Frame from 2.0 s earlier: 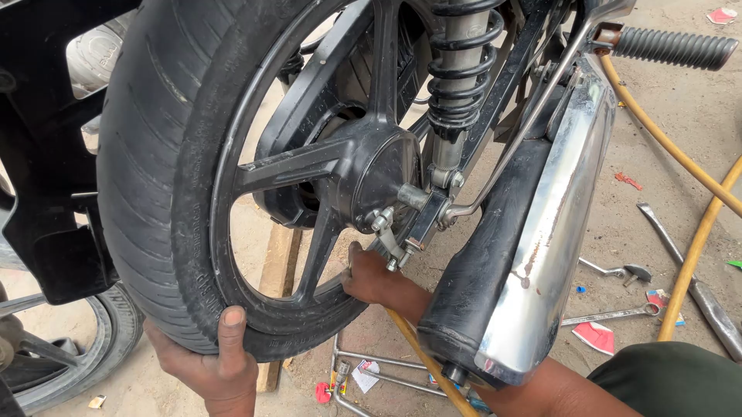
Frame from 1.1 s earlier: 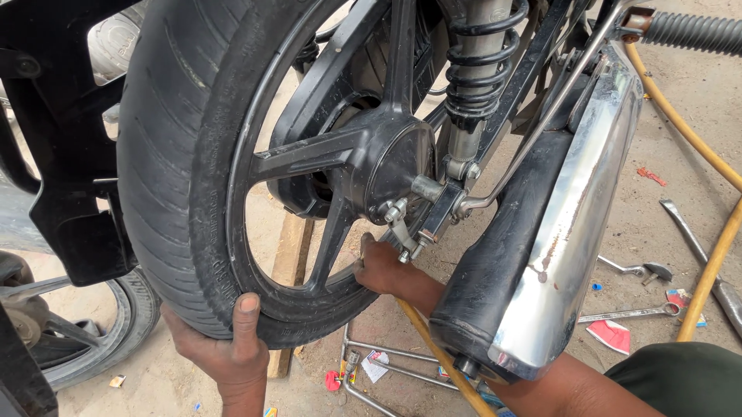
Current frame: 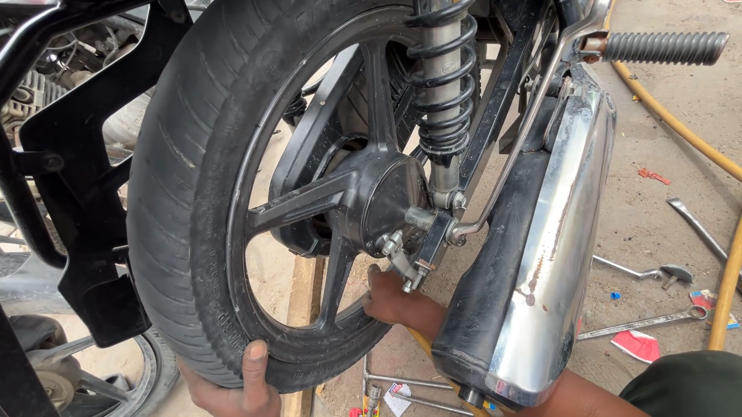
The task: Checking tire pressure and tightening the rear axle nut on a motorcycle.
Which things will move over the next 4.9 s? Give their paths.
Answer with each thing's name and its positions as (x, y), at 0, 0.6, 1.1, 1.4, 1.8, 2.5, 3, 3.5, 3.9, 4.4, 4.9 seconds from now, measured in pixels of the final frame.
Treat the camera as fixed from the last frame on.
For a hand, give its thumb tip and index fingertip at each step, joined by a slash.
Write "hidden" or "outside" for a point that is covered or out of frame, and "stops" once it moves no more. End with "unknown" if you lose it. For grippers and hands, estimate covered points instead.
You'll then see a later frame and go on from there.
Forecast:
left hand: (255, 338)/(185, 319) (260, 334)/(189, 319) (264, 336)/(191, 321) (265, 339)/(196, 322) (268, 342)/(197, 322) (267, 338)/(197, 321) (266, 341)/(195, 321) (268, 342)/(190, 318) (267, 341)/(194, 317) (266, 338)/(201, 317) (265, 336)/(200, 317)

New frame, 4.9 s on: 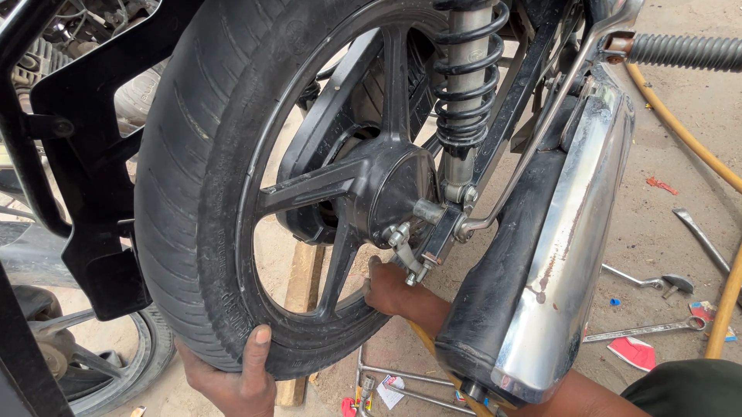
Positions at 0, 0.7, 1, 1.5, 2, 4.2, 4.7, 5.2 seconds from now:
yellow air hose: (425, 338) (427, 338) (449, 360) (450, 361) (449, 360) outside outside outside
left hand: (261, 324)/(195, 302) (264, 324)/(197, 303) (262, 330)/(200, 305) (259, 330)/(211, 313) (259, 331)/(210, 312) outside outside outside
right hand: (368, 284)/(379, 267) (369, 284)/(380, 266) (369, 284)/(379, 265) (369, 283)/(380, 263) (368, 283)/(379, 265) outside outside (434, 274)/(427, 278)

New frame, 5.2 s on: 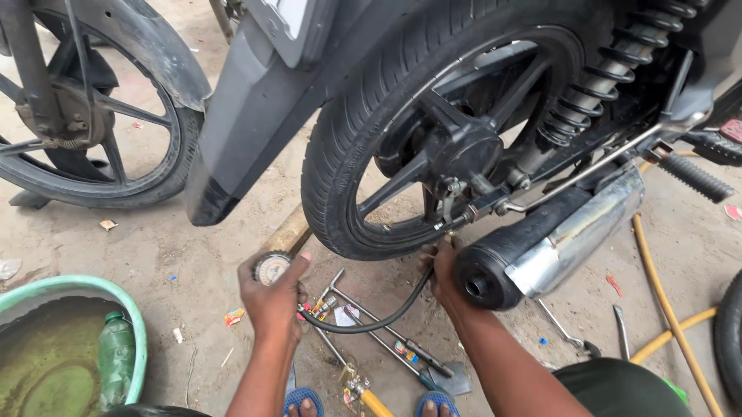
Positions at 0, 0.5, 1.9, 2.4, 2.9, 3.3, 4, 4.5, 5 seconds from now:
tire pressure gauge with black hose: (274, 270) (308, 248) stops
left hand: (309, 261)/(269, 251) (338, 257)/(300, 229) stops
right hand: (443, 242)/(434, 243) (395, 219)/(398, 215) (393, 221)/(393, 224) (393, 222)/(393, 227) (394, 222)/(394, 220) (387, 219)/(393, 221) stops

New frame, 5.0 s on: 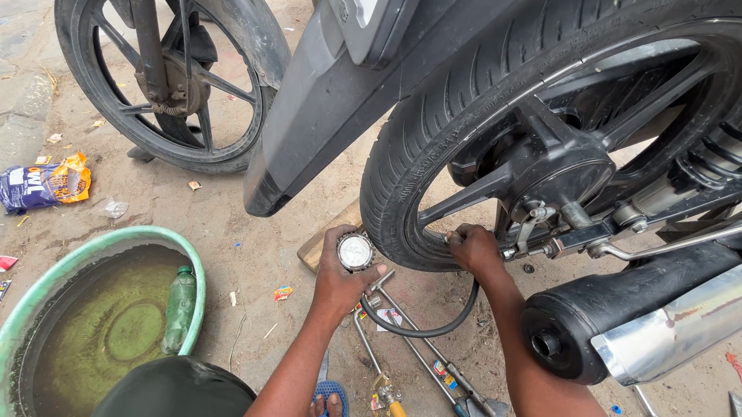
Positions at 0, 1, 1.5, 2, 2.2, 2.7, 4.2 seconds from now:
tire pressure gauge with black hose: (355, 251) (351, 253) (353, 252) (352, 253) (352, 252) (351, 253) (369, 367)
left hand: (385, 270)/(355, 230) (384, 270)/(355, 229) (383, 271)/(354, 231) (382, 271)/(354, 231) (382, 271)/(353, 231) (381, 270)/(352, 231) (322, 320)/(287, 276)
right hand: (450, 233)/(452, 241) (457, 233)/(450, 244) (451, 233)/(451, 237) (450, 232)/(450, 241) (450, 231)/(449, 240) (451, 230)/(450, 236) (489, 248)/(461, 250)

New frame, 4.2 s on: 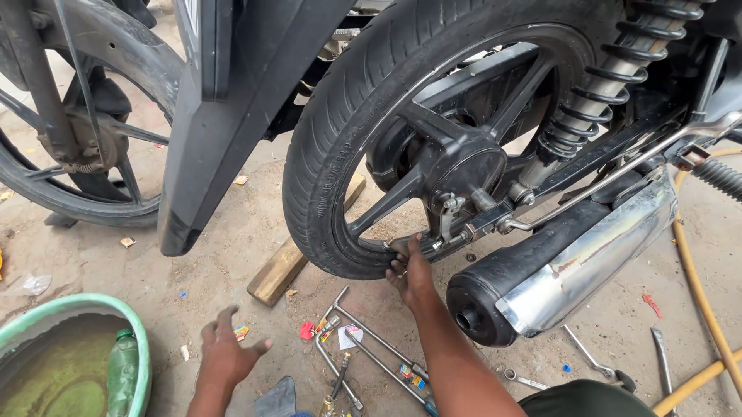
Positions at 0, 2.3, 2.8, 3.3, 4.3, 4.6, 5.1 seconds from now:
blue valve cap: (567, 368) (567, 368) hidden hidden hidden hidden (417, 263)
right hand: (416, 238)/(394, 245) (484, 286)/(486, 287) (560, 337)/(577, 336) (566, 362)/(572, 364) unknown

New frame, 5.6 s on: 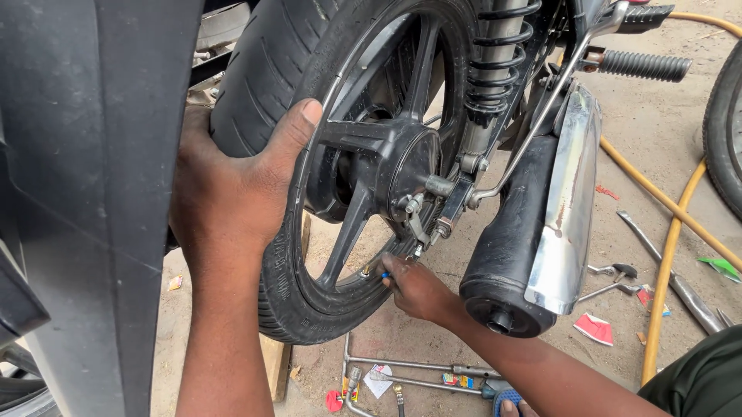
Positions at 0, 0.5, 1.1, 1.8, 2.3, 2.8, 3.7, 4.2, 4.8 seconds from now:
blue valve cap: (385, 275) (381, 264) hidden hidden hidden hidden (399, 252) stops
long offset ring wrench: (544, 110) (544, 110) (544, 110) (544, 110) (544, 110) (544, 110) (544, 110) (542, 100) (527, 107)
left hand: (316, 114)/(217, 110) (316, 115)/(237, 117) (313, 116)/(237, 124) (313, 117)/(243, 124) (313, 117)/(241, 120) (313, 118)/(244, 131) (293, 152)/(211, 156) (282, 155)/(221, 169) (282, 152)/(227, 174)
right hand: (385, 278)/(381, 270) (382, 266)/(379, 260) (362, 274)/(380, 274) (353, 270)/(368, 265) (356, 267)/(369, 267) (364, 275)/(370, 266) (582, 193)/(588, 202) (563, 36)/(551, 60) (540, 42)/(527, 77)

